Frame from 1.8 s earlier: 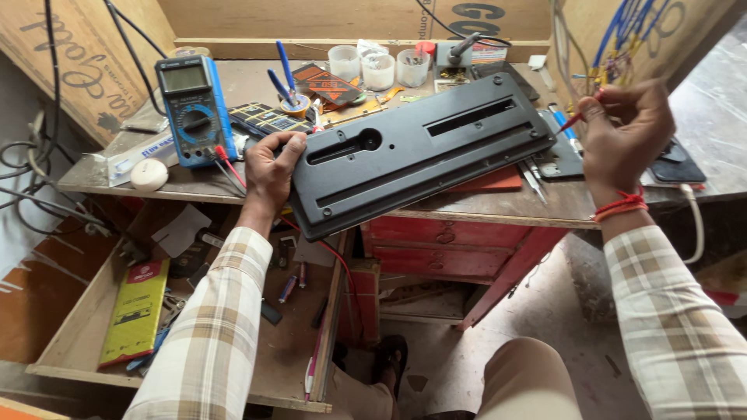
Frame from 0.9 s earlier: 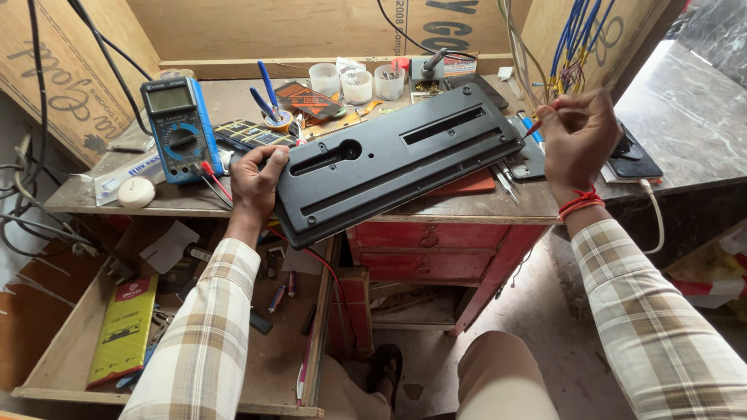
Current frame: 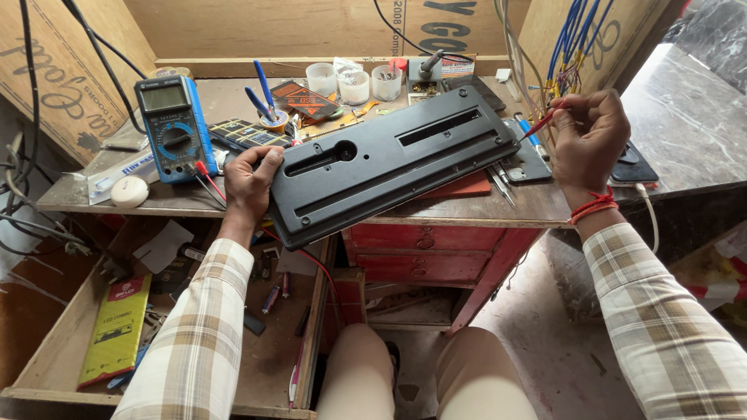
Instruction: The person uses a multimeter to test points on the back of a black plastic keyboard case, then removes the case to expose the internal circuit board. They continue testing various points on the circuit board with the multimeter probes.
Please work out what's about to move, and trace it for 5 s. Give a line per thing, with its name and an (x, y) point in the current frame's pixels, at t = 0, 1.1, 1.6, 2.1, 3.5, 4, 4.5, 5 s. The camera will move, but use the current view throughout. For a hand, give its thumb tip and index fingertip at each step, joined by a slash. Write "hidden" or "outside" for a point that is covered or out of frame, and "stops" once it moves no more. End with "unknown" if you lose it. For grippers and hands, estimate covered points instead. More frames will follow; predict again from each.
black plastic keyboard: (392, 159) (327, 162) (313, 166) (288, 188) (226, 194) (234, 178) (222, 179) (179, 160)
small red screwdriver: (542, 123) (440, 131) (426, 135) (252, 265) (163, 309) (162, 286) (169, 236) (96, 178)
left hand: (285, 136)/(289, 138) (235, 144)/(242, 146) (222, 148)/(228, 149) (204, 173)/(211, 172) (143, 182)/(153, 181) (138, 165)/(160, 166) (106, 166)/(134, 156) (68, 143)/(85, 139)
right hand: (550, 95)/(566, 93) (445, 110)/(456, 109) (437, 111)/(450, 111) (266, 258)/(274, 253) (170, 296)/(177, 292) (169, 276)/(179, 268) (179, 230)/(188, 222) (108, 171)/(113, 163)

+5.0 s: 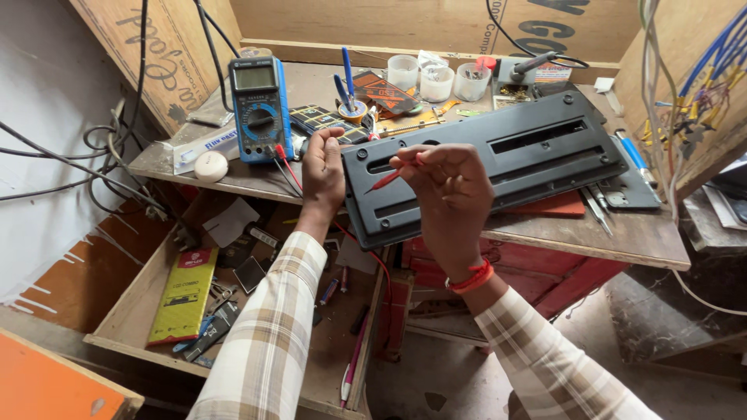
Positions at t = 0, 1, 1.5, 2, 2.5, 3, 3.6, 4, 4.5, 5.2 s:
black plastic keyboard: (490, 163) (330, 66) (298, 58) (303, 50) (301, 65) (283, 67) (290, 70) (292, 72) (291, 74) (288, 79)
small red screwdriver: (390, 178) (229, 70) (213, 69) (211, 58) (206, 40) (172, 50) (172, 48) (174, 53) (168, 50) (165, 57)
left hand: (336, 114)/(351, 109) (190, 28)/(230, 54) (169, 32)/(211, 51) (164, 23)/(207, 42) (165, 36)/(200, 50) (153, 36)/(189, 50) (162, 40)/(196, 54) (166, 44)/(198, 58) (164, 48)/(197, 62) (165, 51)/(196, 65)
right hand: (408, 170)/(428, 159) (245, 54)/(258, 42) (229, 52)/(240, 44) (227, 42)/(240, 34) (219, 25)/(231, 15) (178, 39)/(184, 31) (174, 40)/(181, 35) (178, 44)/(183, 40) (172, 38)/(176, 32) (167, 47)/(171, 40)

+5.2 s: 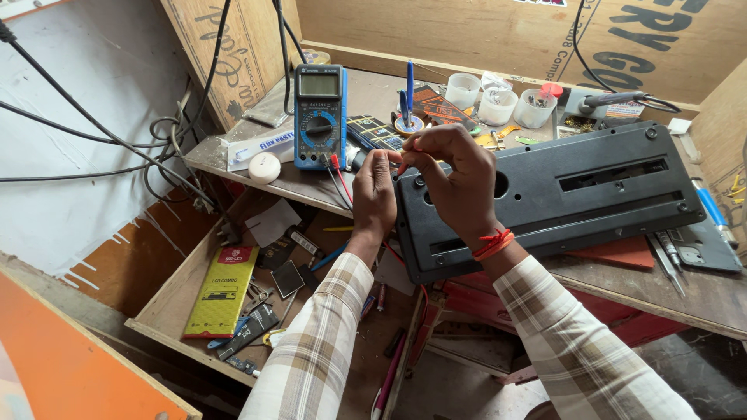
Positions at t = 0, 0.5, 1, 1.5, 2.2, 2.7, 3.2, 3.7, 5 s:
black plastic keyboard: (547, 199) (546, 203) (545, 210) (555, 213) (561, 212) (564, 210) (557, 207) (561, 205) (556, 209)
small red screwdriver: (405, 165) (403, 168) (400, 176) (408, 180) (415, 173) (421, 173) (419, 171) (423, 164) (419, 173)
left hand: (380, 141)/(403, 153) (382, 143)/(404, 157) (379, 148)/(402, 162) (386, 151)/(408, 164) (389, 148)/(412, 162) (393, 147)/(415, 162) (393, 148)/(415, 162) (395, 145)/(416, 160) (391, 150)/(412, 163)
right hand: (409, 151)/(420, 145) (403, 152)/(414, 144) (396, 161)/(412, 154) (409, 163)/(426, 160) (416, 164)/(431, 162) (419, 156)/(437, 153) (420, 155)/(432, 150) (416, 164)/(432, 151) (424, 163)/(438, 156)

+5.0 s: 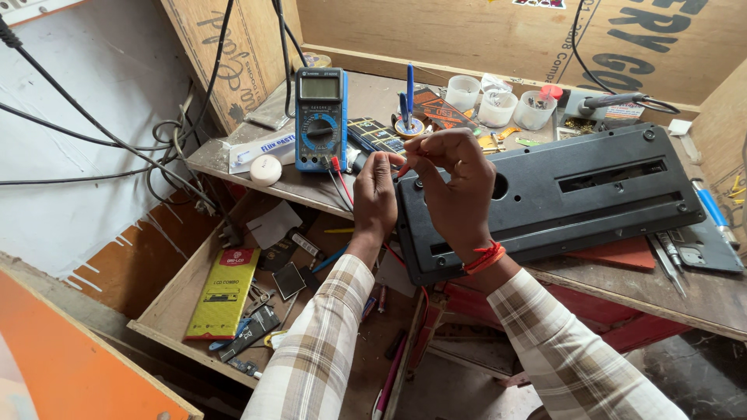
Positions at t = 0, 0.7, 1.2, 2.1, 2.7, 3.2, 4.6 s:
small red screwdriver: (407, 166) (408, 160) (409, 158) (401, 157) (400, 157) (401, 158) (407, 150)
left hand: (381, 144)/(403, 157) (376, 142)/(400, 155) (379, 138)/(403, 152) (371, 136)/(396, 150) (372, 135)/(395, 149) (371, 136)/(396, 150) (374, 128)/(399, 143)
right hand: (413, 156)/(426, 147) (416, 144)/(433, 134) (416, 144)/(431, 135) (411, 140)/(428, 129) (409, 141)/(425, 130) (409, 143)/(425, 132) (415, 141)/(429, 128)

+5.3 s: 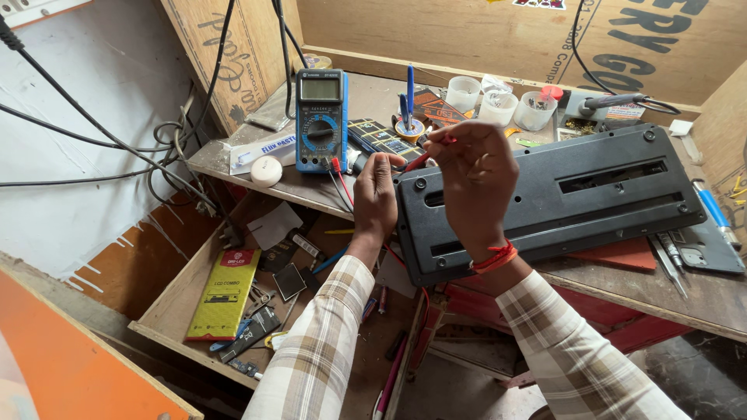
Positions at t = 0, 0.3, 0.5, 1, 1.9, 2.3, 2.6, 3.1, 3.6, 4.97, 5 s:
black plastic keyboard: (547, 202) (550, 201) (560, 199) (631, 266) (617, 238) (663, 245) (661, 241) (647, 246) (618, 290) (662, 401) (671, 409)
small red screwdriver: (420, 160) (465, 152) (531, 225) (672, 339) (561, 234) (595, 241) (603, 243) (615, 232) (525, 366) outside outside
left hand: (381, 143)/(405, 158) (388, 143)/(409, 157) (401, 146)/(420, 159) (477, 196)/(491, 215) (413, 159)/(453, 192) (454, 160)/(486, 191) (459, 154)/(481, 190) (461, 160)/(478, 197) (434, 203)/(455, 235) (413, 272)/(443, 299) (419, 278)/(448, 303)
right hand: (432, 146)/(450, 133) (482, 133)/(507, 123) (551, 199)/(562, 185) (618, 325)/(624, 313) (547, 271)/(519, 222) (582, 277)/(551, 227) (585, 278)/(555, 226) (606, 246)/(559, 211) (538, 350)/(558, 340) outside outside

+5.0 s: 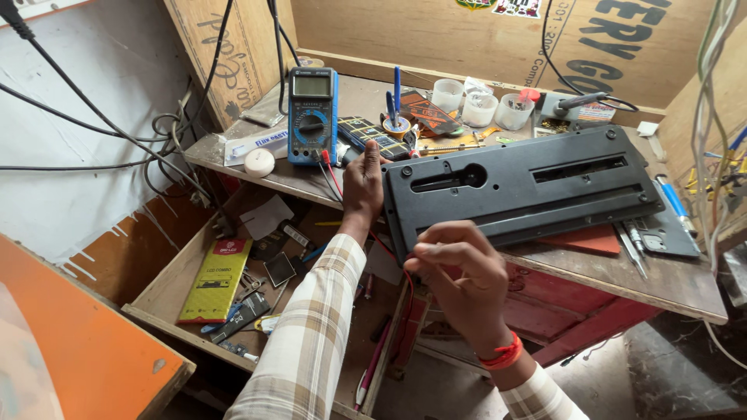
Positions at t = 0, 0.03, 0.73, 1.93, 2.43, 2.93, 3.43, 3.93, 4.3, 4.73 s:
black plastic keyboard: (521, 191) (524, 194) (573, 203) (547, 240) (561, 228) (562, 223) (558, 227) (548, 226) stops
small red screwdriver: (420, 252) (420, 261) (455, 274) (452, 311) (449, 298) (455, 292) (454, 292) (443, 291) (438, 291) (439, 284)
left hand: (374, 114)/(398, 156) (377, 116)/(401, 158) (415, 121)/(429, 164) (388, 154)/(410, 194) (396, 141)/(417, 184) (401, 137)/(421, 180) (398, 141)/(419, 184) (389, 142)/(412, 184) stops
right hand: (412, 259)/(421, 251) (411, 266)/(418, 257) (456, 276)/(456, 272) (435, 315)/(460, 311) (452, 302)/(461, 297) (453, 297)/(466, 292) (464, 292)/(476, 285) (449, 289)/(461, 283) (439, 291)/(454, 286) (449, 285)/(454, 277)

